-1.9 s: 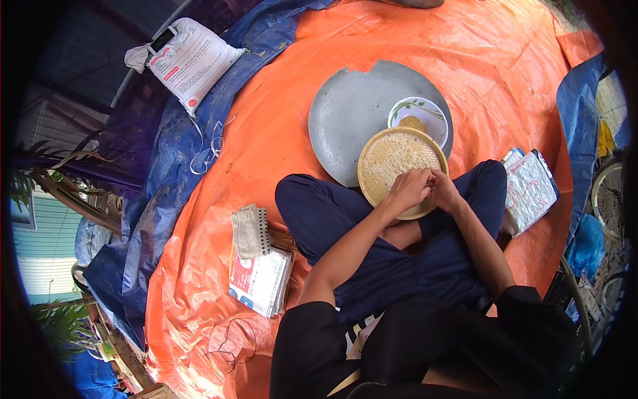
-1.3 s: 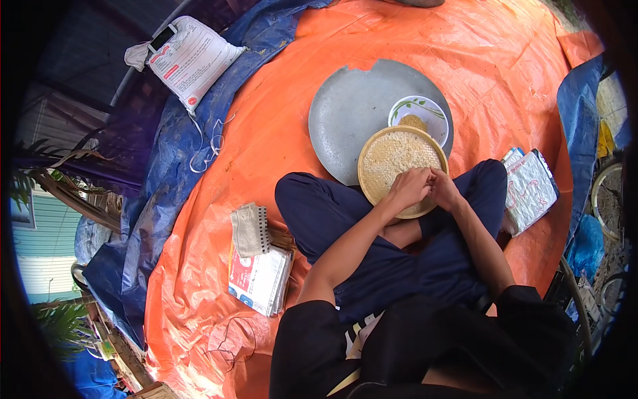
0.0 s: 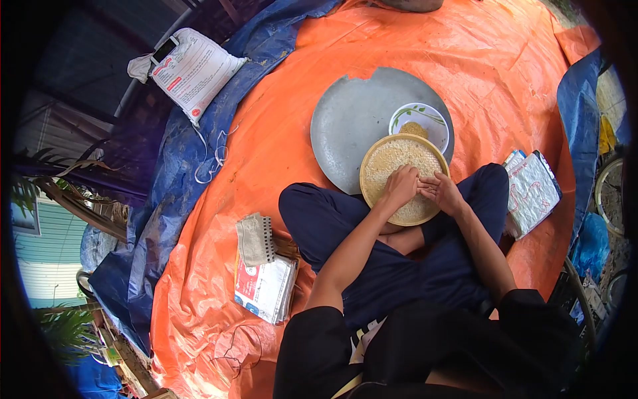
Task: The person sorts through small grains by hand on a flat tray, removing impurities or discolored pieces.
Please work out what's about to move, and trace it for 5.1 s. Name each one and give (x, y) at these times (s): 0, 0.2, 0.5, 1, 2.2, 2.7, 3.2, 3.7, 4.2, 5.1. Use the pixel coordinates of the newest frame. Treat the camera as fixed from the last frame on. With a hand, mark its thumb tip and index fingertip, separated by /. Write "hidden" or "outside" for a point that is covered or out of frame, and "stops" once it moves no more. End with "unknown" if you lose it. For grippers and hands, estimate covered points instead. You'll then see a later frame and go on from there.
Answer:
left hand: (415, 178)/(415, 177) (414, 178)/(415, 175) (413, 178)/(412, 164) (414, 181)/(412, 164) (413, 181)/(412, 164) (412, 180)/(412, 164) (413, 180)/(412, 163) (413, 180)/(413, 165) (416, 186)/(416, 186) (415, 181)/(414, 182)
right hand: (436, 171)/(420, 179) (436, 170)/(421, 179) (436, 169)/(421, 179) (436, 170)/(421, 180) (435, 171)/(420, 181) (435, 171)/(419, 181) (435, 171)/(420, 181) (434, 171)/(420, 181) (451, 162)/(433, 169) (446, 165)/(429, 172)

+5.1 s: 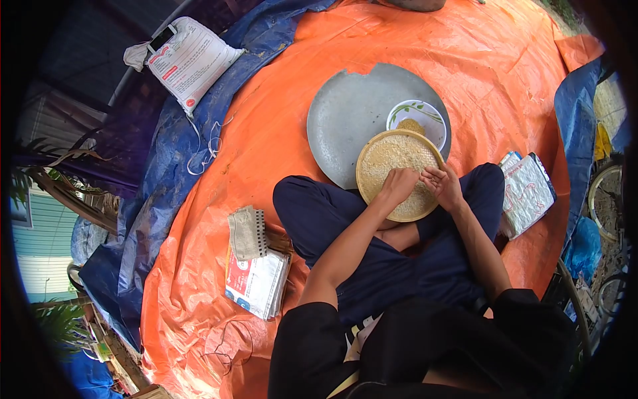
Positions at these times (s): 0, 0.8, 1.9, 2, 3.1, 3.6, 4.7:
left hand: (412, 177)/(411, 179) (410, 177)/(411, 178) (387, 143)/(389, 142) (387, 143)/(389, 142) (391, 146)/(393, 146) unknown

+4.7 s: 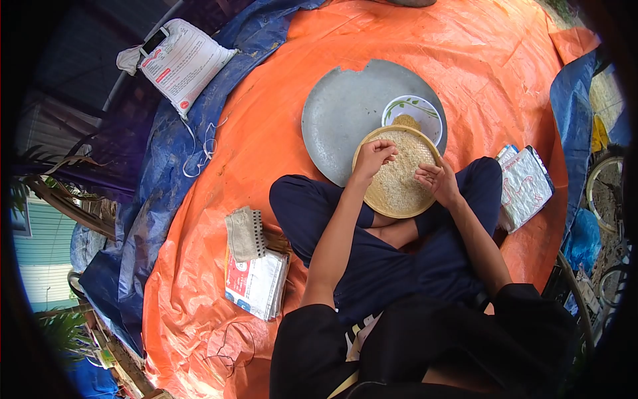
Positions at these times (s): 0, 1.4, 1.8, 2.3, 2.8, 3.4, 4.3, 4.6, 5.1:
left hand: (393, 148)/(394, 146) (417, 166)/(418, 165) (426, 177)/(423, 175) (401, 163)/(394, 160) (415, 184)/(414, 173) stops

